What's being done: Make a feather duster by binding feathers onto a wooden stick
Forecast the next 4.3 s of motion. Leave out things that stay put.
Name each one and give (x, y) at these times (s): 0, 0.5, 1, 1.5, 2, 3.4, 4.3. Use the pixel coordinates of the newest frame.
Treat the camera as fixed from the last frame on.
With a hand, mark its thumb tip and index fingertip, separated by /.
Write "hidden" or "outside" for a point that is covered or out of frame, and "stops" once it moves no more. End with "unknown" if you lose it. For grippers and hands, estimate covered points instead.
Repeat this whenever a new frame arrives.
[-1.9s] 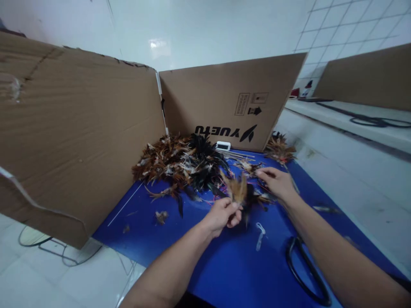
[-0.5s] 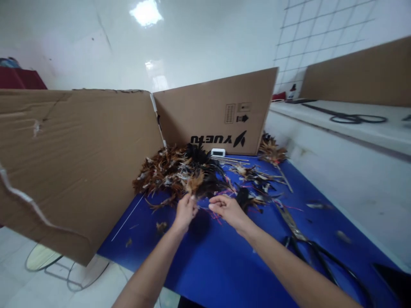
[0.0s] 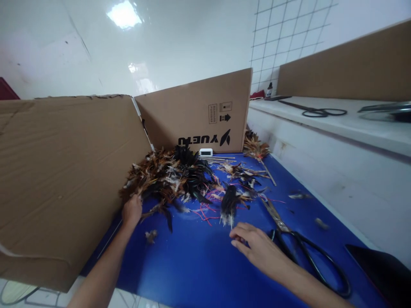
black feather bunch with pale base: (229, 204) (229, 204) (229, 204) (231, 203) (219, 193) (186, 188) (185, 187)
red string bundle: (207, 211) (207, 211) (207, 211) hidden hidden (205, 191) (208, 187)
left hand: (140, 198)/(140, 200) (200, 193)/(203, 184) (185, 194)/(185, 188) (233, 204)/(226, 193) (215, 201)/(215, 203) (192, 193)/(193, 197) (191, 192)/(193, 197)
right hand: (235, 239)/(231, 242) (230, 240)/(223, 237) (230, 239)/(225, 237) (226, 244)/(226, 245) (246, 197)/(240, 194) (205, 193)/(207, 193) (208, 181)/(212, 185)

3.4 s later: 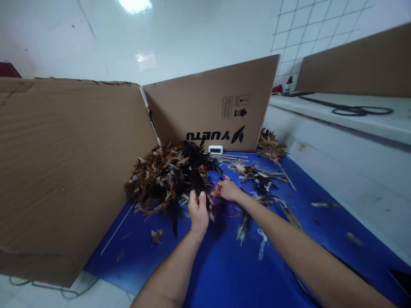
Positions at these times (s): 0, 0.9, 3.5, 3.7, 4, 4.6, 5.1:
black feather bunch with pale base: (198, 187) (196, 187) (195, 185) (196, 186) (196, 186) (210, 192) (216, 197)
red string bundle: (217, 192) (224, 188) (283, 194) stops
small black and white feather tuft: hidden hidden (223, 185) (225, 180) (232, 173) (243, 180) (231, 192)
left hand: (204, 193)/(204, 198) (203, 192)/(204, 197) (202, 192)/(204, 196) (202, 192)/(204, 195) (202, 192)/(204, 196) (220, 199)/(217, 200) (229, 202)/(223, 204)
right hand: (216, 193)/(218, 194) (220, 181)/(225, 185) (222, 189)/(220, 190) (225, 175)/(227, 174) (235, 165)/(239, 164) (250, 175)/(254, 171) (230, 189)/(235, 187)

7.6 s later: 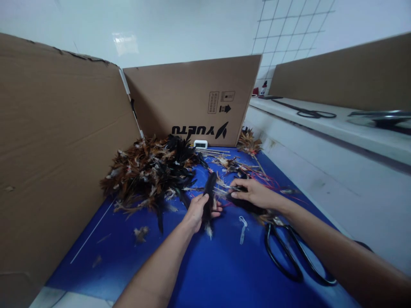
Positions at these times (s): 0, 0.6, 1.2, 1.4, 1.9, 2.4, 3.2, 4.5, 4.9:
small black and white feather tuft: (241, 180) (251, 183) (291, 184) (298, 193) (282, 196) hidden hidden hidden hidden
long black feather: (245, 204) (236, 208) (236, 208) (242, 209) (243, 214) (253, 207) (248, 196) (248, 209) (248, 209)
small tan feather tuft: (265, 219) (265, 219) (265, 219) (266, 225) (250, 203) (234, 201) (219, 198) (120, 194) hidden
left hand: (211, 193)/(216, 199) (210, 201)/(210, 186) (246, 233)/(258, 218) (259, 246)/(271, 232) (243, 213)/(246, 203) (236, 207)/(228, 197) (233, 205)/(225, 198) (133, 195)/(128, 191) (127, 207)/(127, 196)
right hand: (231, 195)/(230, 194) (241, 168)/(235, 173) (279, 172)/(275, 173) (283, 179)/(279, 180) (271, 196)/(267, 196) (258, 207)/(246, 204) (262, 189)/(252, 181) (250, 210)/(248, 211) (250, 211)/(247, 211)

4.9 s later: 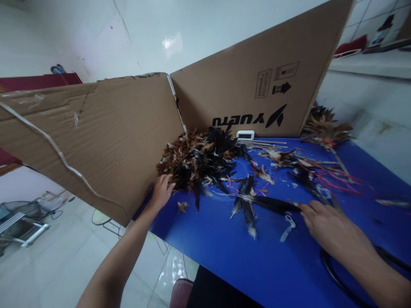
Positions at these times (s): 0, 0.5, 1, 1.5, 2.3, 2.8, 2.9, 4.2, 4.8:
black feather bunch with pale base: (246, 198) (246, 198) (249, 186) (266, 172) (266, 172) hidden hidden hidden hidden
glossy black feather bunch: hidden hidden hidden hidden (219, 165) (238, 173) (238, 173) (221, 171) (223, 172)
fan of black feathers: hidden hidden hidden hidden hidden hidden hidden (241, 174) (252, 177)
left hand: (173, 184)/(173, 176) (202, 224)/(195, 200) (262, 208)/(252, 185) (232, 200)/(236, 187) (216, 174)/(218, 174) (228, 177)/(224, 176) (229, 178)/(224, 176) (231, 186)/(223, 178) (234, 185)/(229, 186)
right hand: (305, 212)/(300, 212) (303, 212)/(300, 211) (304, 211)/(298, 206) (262, 228)/(250, 215) (266, 221)/(260, 207) (266, 222)/(262, 207) (267, 222)/(262, 207) (234, 194)/(238, 198) (243, 196)/(247, 200)

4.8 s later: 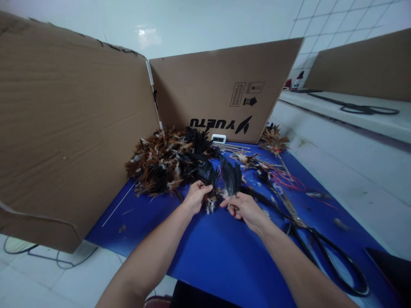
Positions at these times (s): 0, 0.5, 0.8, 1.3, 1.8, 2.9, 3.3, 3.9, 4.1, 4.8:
glossy black feather bunch: (205, 173) (205, 174) (205, 175) (202, 177) (200, 171) (198, 164) (212, 181) (214, 173) (200, 167) (188, 163)
left hand: (216, 186)/(210, 187) (218, 187)/(210, 188) (219, 188)/(214, 186) (217, 186)/(210, 183) (211, 180)/(206, 182) (213, 183)/(218, 178) (230, 196)/(227, 197) (232, 196)/(228, 199) (221, 185)/(217, 189) (207, 176)/(205, 181)
right hand: (223, 197)/(227, 201) (229, 193)/(231, 196) (217, 203)/(225, 211) (213, 206)/(219, 212) (220, 208)/(224, 211) (236, 188)/(240, 185) (228, 194)/(230, 193) (228, 190)/(226, 192) (227, 190)/(224, 187) (233, 183)/(233, 187)

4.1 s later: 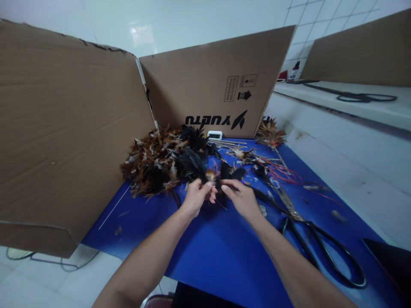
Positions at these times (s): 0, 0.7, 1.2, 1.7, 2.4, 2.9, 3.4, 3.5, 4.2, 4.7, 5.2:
glossy black feather bunch: (194, 165) (182, 162) (189, 162) (188, 164) (198, 164) (204, 165) (175, 159) (158, 159) hidden hidden hidden
small golden feather tuft: hidden hidden hidden hidden hidden hidden hidden (172, 185) (172, 185) (175, 173) (183, 168)
left hand: (215, 182)/(212, 187) (201, 174)/(199, 179) (207, 178)/(206, 181) (209, 181)/(206, 183) (216, 184)/(209, 186) (217, 185)/(211, 187) (181, 177)/(182, 180) (162, 178)/(162, 180) (164, 183)/(166, 178) (191, 182)/(192, 178) (184, 173)/(180, 170)
right hand: (222, 187)/(219, 185) (227, 180)/(229, 184) (229, 183)/(233, 178) (229, 182)/(231, 182) (226, 186)/(227, 183) (222, 188)/(219, 191) (230, 189)/(225, 187) (229, 190)/(224, 188) (226, 191)/(226, 193) (226, 189)/(227, 192) (215, 186)/(212, 181)

